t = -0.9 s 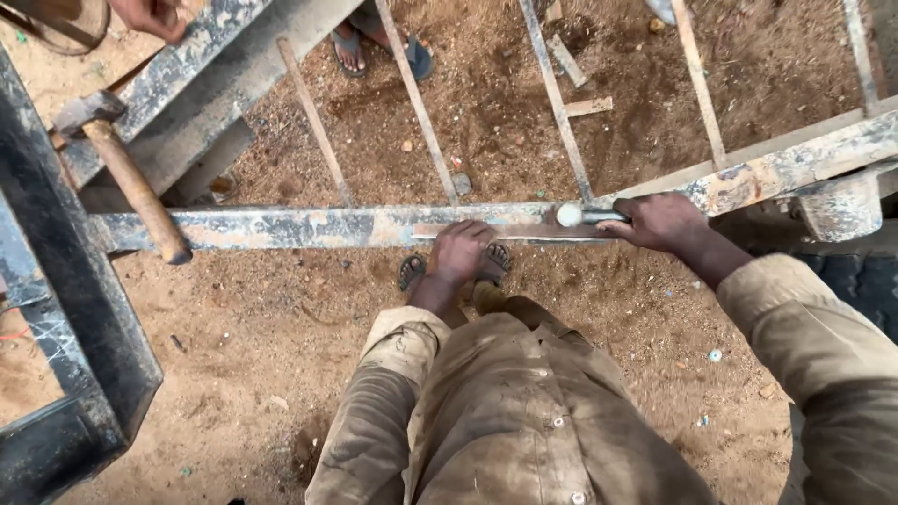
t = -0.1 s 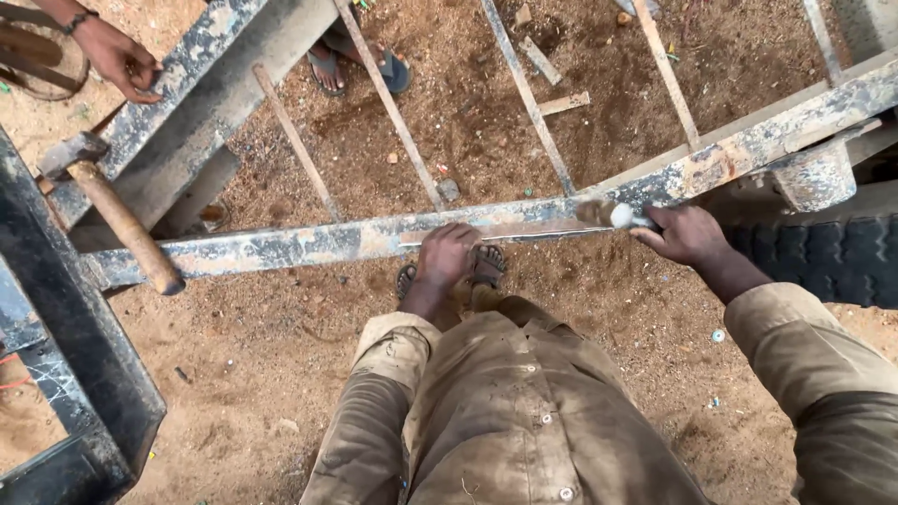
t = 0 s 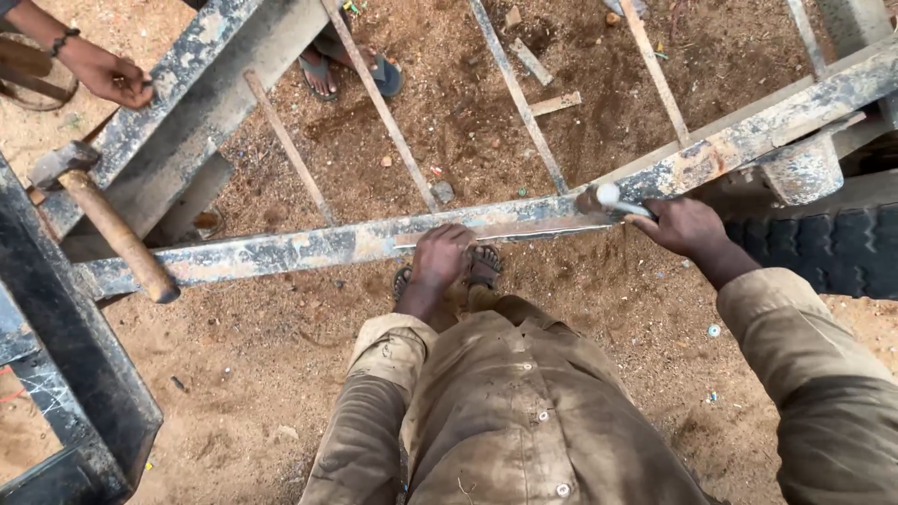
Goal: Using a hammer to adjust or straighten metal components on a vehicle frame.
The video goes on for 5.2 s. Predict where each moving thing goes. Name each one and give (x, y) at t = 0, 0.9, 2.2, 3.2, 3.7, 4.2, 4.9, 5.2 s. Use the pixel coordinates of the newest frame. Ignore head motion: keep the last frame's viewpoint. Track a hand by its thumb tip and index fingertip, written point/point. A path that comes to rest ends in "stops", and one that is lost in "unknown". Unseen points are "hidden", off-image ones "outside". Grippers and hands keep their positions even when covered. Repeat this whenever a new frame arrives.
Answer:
ball-peen hammer with steel handle: (627, 208) (638, 232) (513, 269) (483, 235) (479, 235) (473, 225) (467, 219) (477, 236)
rusty angle iron strip: (505, 231) (501, 242) (459, 210) (463, 233) (467, 242) (465, 266) stops
left hand: (463, 247)/(473, 237) (468, 249)/(475, 237) (472, 281)/(477, 285) (481, 299)/(487, 309) (484, 312)/(488, 328) (482, 335)/(483, 347) (484, 341)/(486, 352) (484, 333)/(486, 350)
right hand: (628, 221)/(649, 213) (636, 246)/(651, 246) (508, 290)/(518, 280) (480, 259)/(495, 250) (478, 254)/(495, 252) (473, 249)/(489, 247) (469, 247)/(487, 244) (478, 260)/(496, 254)

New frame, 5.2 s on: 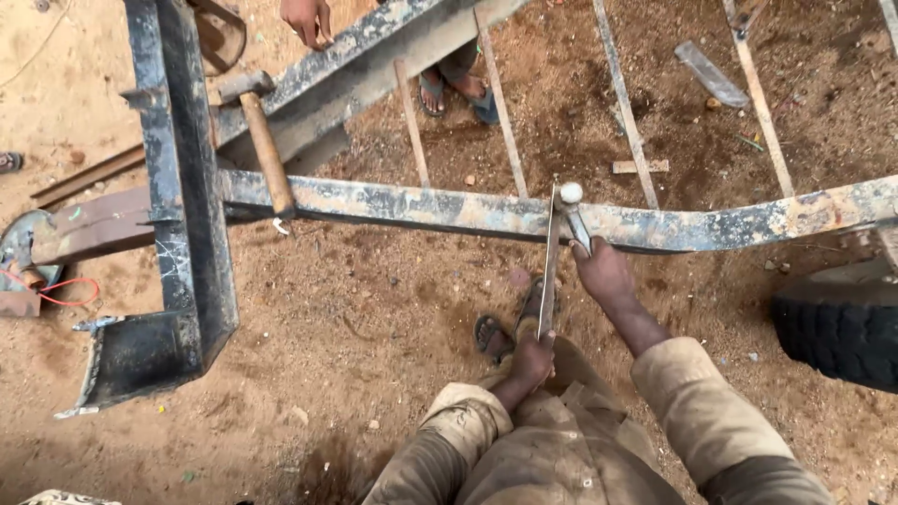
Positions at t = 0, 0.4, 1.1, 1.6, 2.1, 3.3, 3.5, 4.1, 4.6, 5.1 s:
ball-peen hammer with steel handle: (578, 224) (588, 226) (589, 204) (576, 212) (658, 236) (583, 215) (590, 216) (693, 243) (701, 257) (597, 380)
rusty angle iron strip: (549, 262) (547, 227) (547, 195) (554, 180) (549, 205) (549, 239) (545, 243) (529, 263) (505, 297) (431, 390)
left hand: (555, 330)/(552, 350) (549, 288)/(550, 302) (554, 255)/(547, 263) (555, 251)/(554, 263) (530, 270)/(537, 277) (545, 311)/(552, 318) (542, 319)/(549, 324) (480, 331)/(476, 324) (450, 365)/(447, 357) (369, 495)/(344, 451)
right hand: (576, 245)/(591, 247) (575, 247)/(587, 248) (576, 243)/(589, 241) (577, 256)/(591, 254) (645, 272)/(656, 269) (585, 239)/(598, 245) (588, 239)/(601, 249) (685, 264)/(700, 246) (657, 263)/(677, 224) (486, 333)/(473, 327)

